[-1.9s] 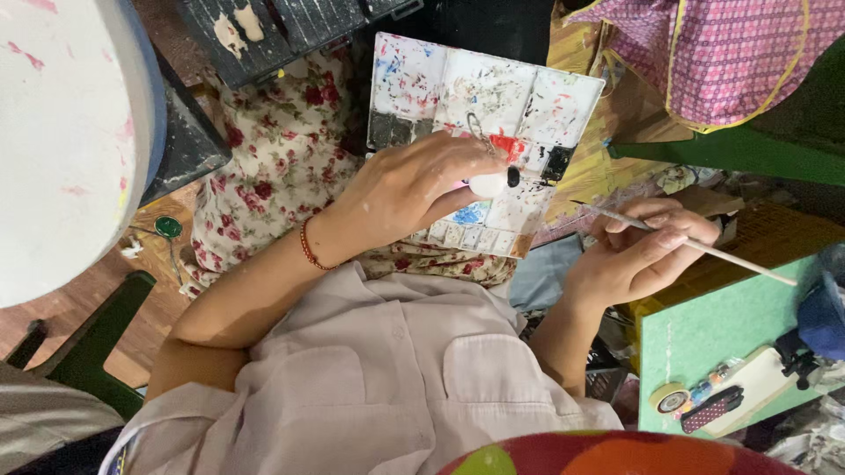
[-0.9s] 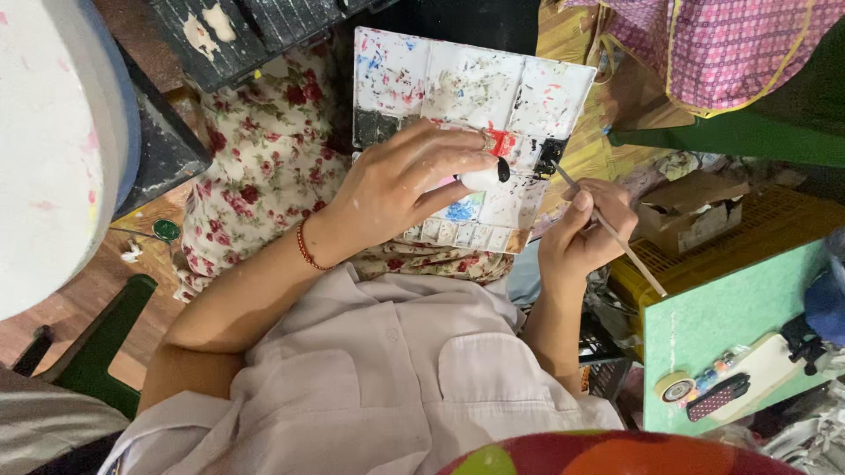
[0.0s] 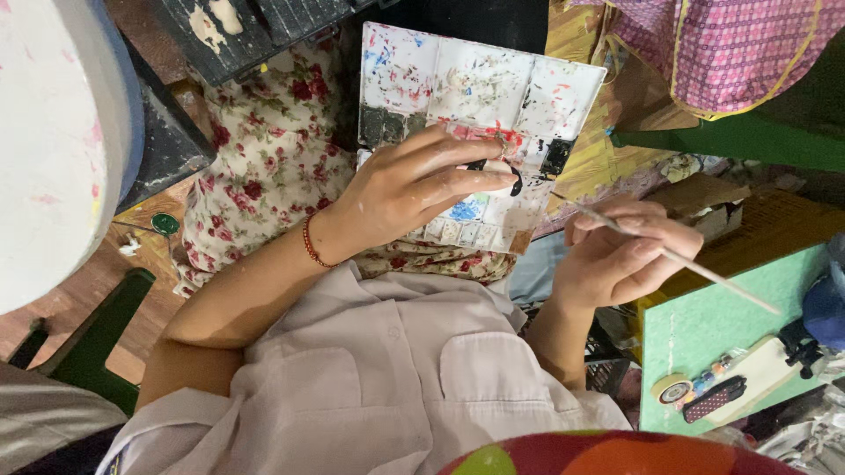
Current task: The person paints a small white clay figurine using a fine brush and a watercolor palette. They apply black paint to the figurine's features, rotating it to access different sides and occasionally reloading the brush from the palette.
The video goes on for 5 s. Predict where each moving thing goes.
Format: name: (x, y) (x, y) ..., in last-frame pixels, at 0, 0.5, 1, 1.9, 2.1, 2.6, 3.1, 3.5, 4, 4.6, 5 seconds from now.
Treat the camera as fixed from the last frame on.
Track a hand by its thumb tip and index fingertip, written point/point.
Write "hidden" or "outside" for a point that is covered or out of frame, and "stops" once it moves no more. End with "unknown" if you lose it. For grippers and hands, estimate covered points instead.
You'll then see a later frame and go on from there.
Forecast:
small white and black clay figurine: (498, 178) (501, 180) (504, 199) (502, 201) (502, 201) (502, 202) (502, 202) (501, 202) (501, 202) (504, 203) (507, 206)
long thin paintbrush: (664, 251) (651, 262) (691, 207) (687, 250) (686, 251) (685, 246) (685, 243) (684, 239) (682, 232) (693, 228) (692, 224)
left hand: (476, 200)/(505, 180) (476, 196)/(512, 179) (485, 222)/(520, 170) (490, 226)/(519, 182) (490, 228)/(518, 183) (491, 229)/(521, 182) (490, 229)/(518, 182) (489, 231)/(518, 182) (489, 231)/(519, 182) (486, 227)/(520, 181) (482, 219)/(524, 195)
right hand: (655, 243)/(643, 222) (619, 249)/(610, 223) (658, 207)/(635, 199) (638, 241)/(622, 220) (631, 241)/(618, 219) (625, 239)/(611, 216) (621, 235)/(609, 213) (625, 231)/(610, 211) (629, 221)/(612, 207) (657, 220)/(633, 206) (655, 223)/(632, 209)

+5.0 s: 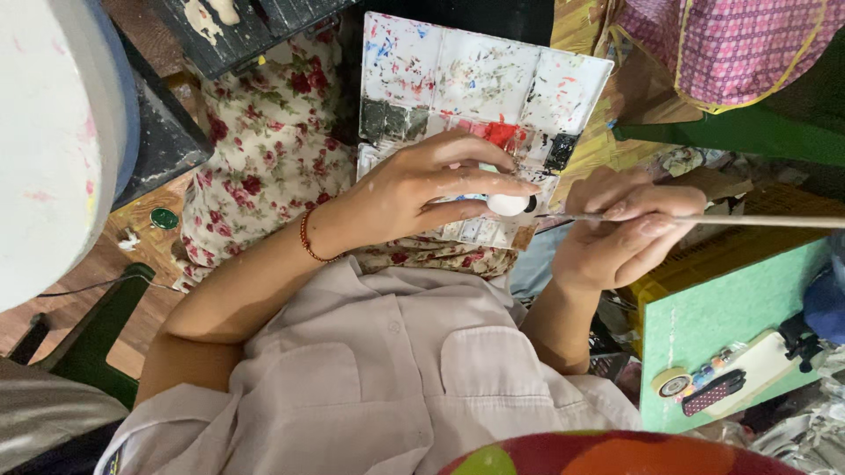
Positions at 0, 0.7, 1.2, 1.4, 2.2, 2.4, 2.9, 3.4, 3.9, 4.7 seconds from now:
small white and black clay figurine: (510, 201) (509, 202) (509, 202) (509, 203) (508, 205) (510, 206) (498, 169) (492, 145) (490, 155) (490, 164)
long thin paintbrush: (697, 219) (693, 199) (691, 196) (690, 195) (691, 191) (701, 194) (682, 196) (676, 204) (665, 233) (590, 269)
left hand: (484, 214)/(527, 190) (485, 213)/(527, 198) (487, 213)/(529, 197) (485, 212)/(528, 199) (483, 212)/(529, 198) (487, 217)/(529, 194) (480, 171)/(513, 153) (485, 173)/(503, 125) (484, 181)/(490, 138) (484, 187)/(485, 147)
right hand: (659, 219)/(636, 204) (640, 207)/(613, 192) (641, 205)/(616, 187) (641, 202)/(613, 186) (643, 193)/(619, 180) (680, 188)/(645, 177) (687, 194)/(650, 189) (670, 189)/(660, 184) (636, 214)/(641, 201) (555, 223)/(584, 227)

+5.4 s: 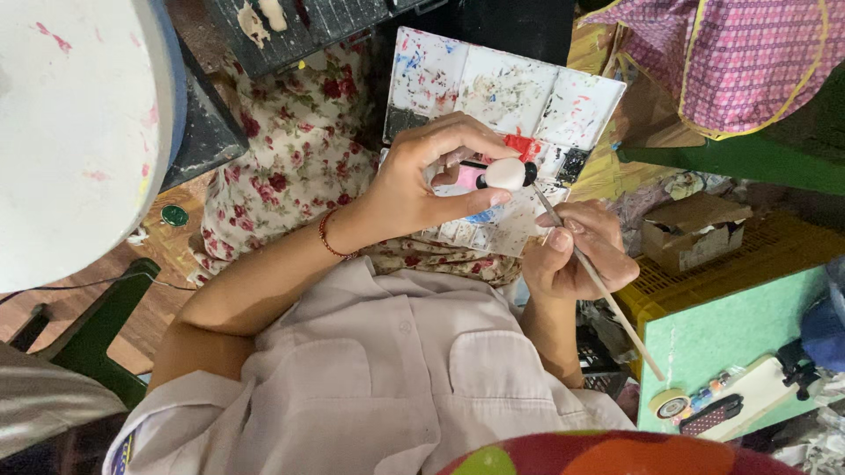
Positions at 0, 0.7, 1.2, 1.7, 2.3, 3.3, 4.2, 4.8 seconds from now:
small white and black clay figurine: (506, 175) (506, 175) (507, 178) (514, 195) (514, 202) (516, 206) stops
long thin paintbrush: (597, 281) (600, 284) (632, 276) (673, 274) (698, 237) (683, 167) (681, 160) (694, 165)
left hand: (499, 196)/(504, 160) (497, 197)/(504, 158) (498, 199)/(503, 164) (492, 207)/(517, 210) (489, 219)/(510, 221) (493, 225)/(520, 224) (490, 227)/(513, 227) (491, 223)/(509, 230)
right hand: (563, 234)/(589, 237) (571, 242)/(596, 246) (631, 255)/(634, 232) (659, 261)/(628, 234) (655, 237)/(632, 219) (616, 190)/(592, 196) (615, 182)/(590, 192) (640, 175)/(610, 180)

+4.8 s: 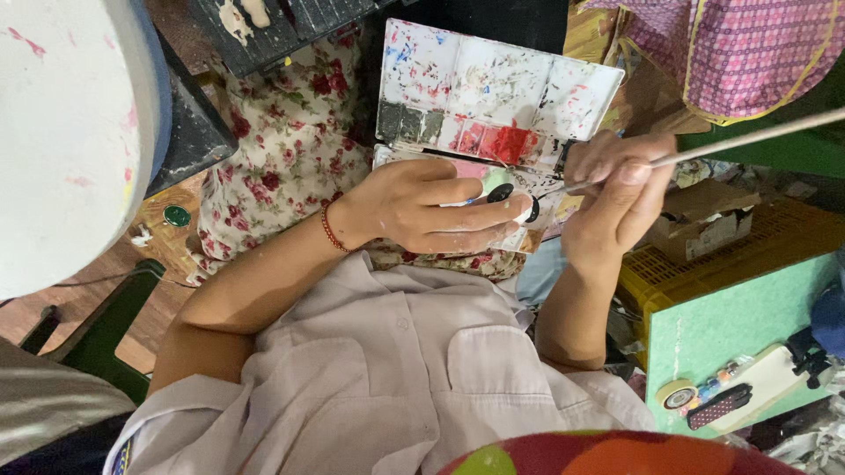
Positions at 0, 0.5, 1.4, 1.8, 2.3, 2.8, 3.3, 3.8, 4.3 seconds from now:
long thin paintbrush: (695, 153) (660, 300) (640, 300) (640, 299) (638, 300) (639, 302) (702, 255) (618, 235) (634, 244)
left hand: (488, 218)/(505, 224) (492, 216)/(502, 219) (485, 216)/(509, 216) (482, 218)/(496, 220) (485, 218)/(492, 220) (485, 216)/(491, 217) (483, 211)/(520, 217) (481, 202)/(518, 206) (478, 201)/(517, 203)
right hand: (639, 165)/(608, 171) (621, 270)/(617, 245) (593, 261)/(595, 240) (595, 260)/(597, 241) (588, 261)/(591, 238) (590, 263)/(594, 241) (679, 230)/(669, 217) (597, 196)/(606, 193) (611, 213)/(621, 206)

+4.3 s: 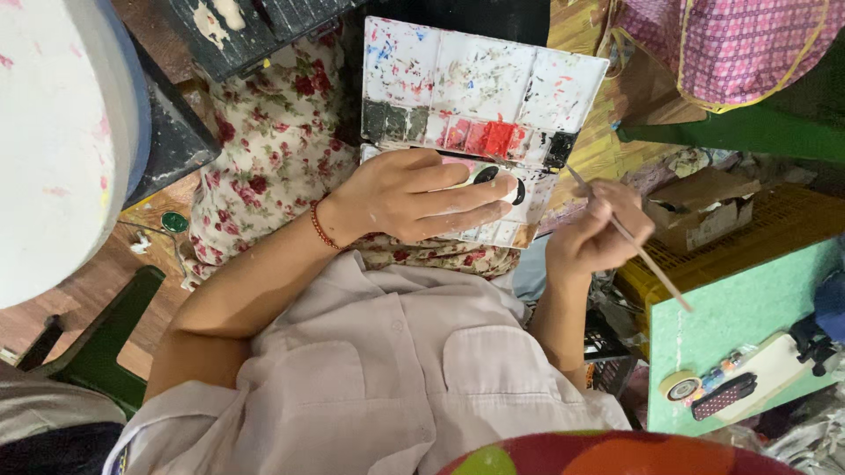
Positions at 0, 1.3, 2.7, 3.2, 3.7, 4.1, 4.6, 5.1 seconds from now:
long thin paintbrush: (627, 236) (659, 219) (662, 223) (660, 224) (660, 222) (659, 220) (660, 225) (662, 227)
right hand: (604, 205)/(614, 198) (618, 210)/(604, 195) (617, 212)/(605, 197) (617, 213)/(604, 198) (615, 208)/(602, 196) (617, 208)/(602, 194) (620, 212)/(606, 199) (612, 217)/(603, 201)

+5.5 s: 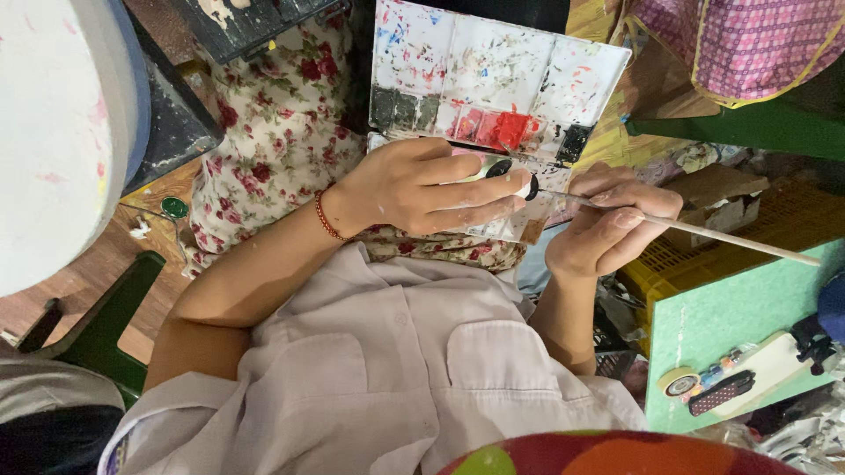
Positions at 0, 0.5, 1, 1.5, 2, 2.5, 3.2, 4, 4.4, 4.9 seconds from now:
long thin paintbrush: (679, 226) (678, 227) (677, 226) (677, 228) (664, 227) (646, 249) (642, 255) (647, 260) stops
right hand: (629, 215)/(619, 199) (630, 214)/(620, 198) (629, 214)/(617, 197) (629, 216)/(617, 200) (636, 215)/(624, 200) (601, 226)/(602, 206) (595, 232)/(598, 210) (600, 236)/(600, 218) stops

